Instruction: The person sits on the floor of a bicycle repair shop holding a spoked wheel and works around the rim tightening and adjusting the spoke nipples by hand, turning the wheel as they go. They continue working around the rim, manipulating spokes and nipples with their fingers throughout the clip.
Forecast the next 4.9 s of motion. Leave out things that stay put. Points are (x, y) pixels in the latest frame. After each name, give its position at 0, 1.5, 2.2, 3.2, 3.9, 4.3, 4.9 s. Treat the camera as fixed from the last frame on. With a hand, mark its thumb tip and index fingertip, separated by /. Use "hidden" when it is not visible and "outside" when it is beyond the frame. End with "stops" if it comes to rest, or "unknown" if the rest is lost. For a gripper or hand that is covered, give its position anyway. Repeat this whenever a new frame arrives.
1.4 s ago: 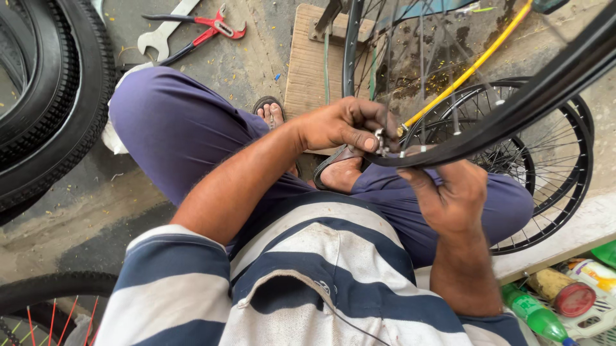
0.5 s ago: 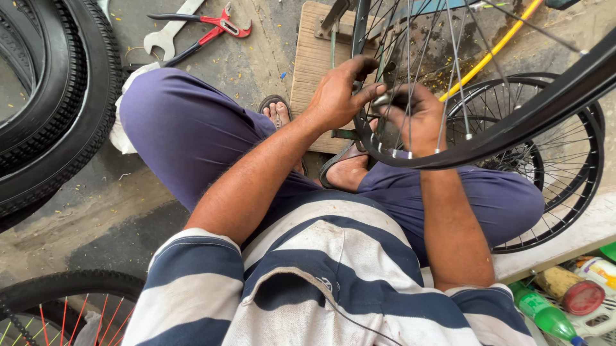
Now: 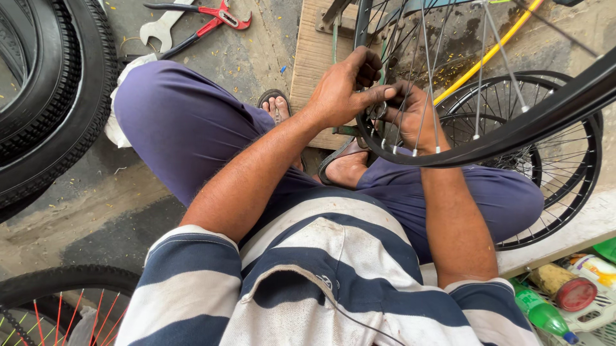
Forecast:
black spoked bicycle wheel: (467, 65) (466, 72) (431, 83) (464, 79) (419, 80) (415, 80) (429, 79)
small round metal spoke wrench: (378, 110) (401, 94) (403, 94) (409, 88) (405, 92) (402, 91) (399, 92)
left hand: (393, 93)/(374, 67) (420, 169)/(417, 137) (355, 156)/(360, 136) (439, 79)/(459, 45) (316, 94)/(309, 85) (315, 98)/(305, 103) (341, 148)/(340, 125)
right hand: (376, 107)/(381, 94) (390, 96)/(408, 80) (392, 98)/(411, 83) (397, 92)/(420, 77) (392, 94)/(412, 78) (389, 95)/(408, 78) (387, 95)/(407, 77)

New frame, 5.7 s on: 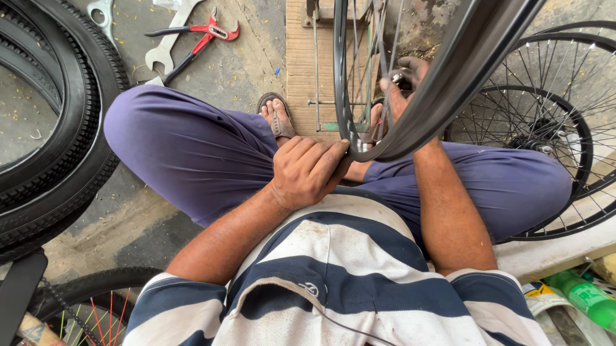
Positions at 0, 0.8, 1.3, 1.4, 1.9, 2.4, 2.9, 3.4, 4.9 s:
black spoked bicycle wheel: (419, 62) (451, 31) (456, 37) (460, 37) (463, 33) (455, 25) (458, 23) (444, 37) (419, 56)
small round metal spoke wrench: (398, 78) (376, 92) hidden hidden hidden (375, 120) (372, 110) (365, 99) (350, 84)
left hand: (352, 159)/(346, 140) (355, 59)/(351, 53) (377, 88)/(374, 74) (377, 102)/(375, 80) (377, 98)/(368, 71) (368, 124)/(387, 104) (376, 122)/(376, 96) (369, 111)/(371, 86) (344, 54)/(343, 34)
right hand: (384, 82)/(403, 60) (381, 101)/(386, 77) (372, 111)/(380, 89) (377, 114)/(387, 89) (380, 124)/(388, 112) (377, 147)/(382, 139) (372, 147)/(377, 138) (378, 151)/(388, 138) (353, 95)/(362, 73)

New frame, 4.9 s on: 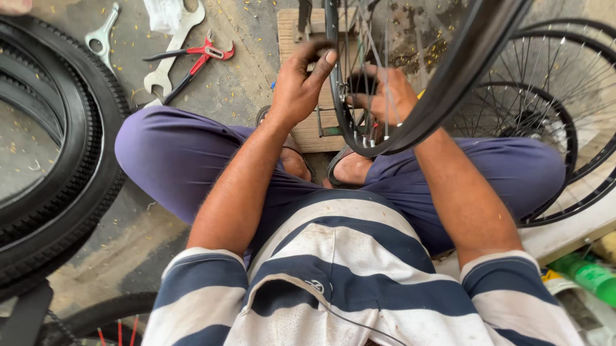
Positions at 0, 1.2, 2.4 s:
black spoked bicycle wheel: (409, 60) (397, 72) (409, 63)
small round metal spoke wrench: (345, 91) hidden (378, 84)
left hand: (339, 64)/(335, 45) (349, 81)/(332, 36) (343, 157)/(346, 131)
right hand: (349, 102)/(355, 80) (338, 108)/(351, 89) (379, 89)/(391, 73)

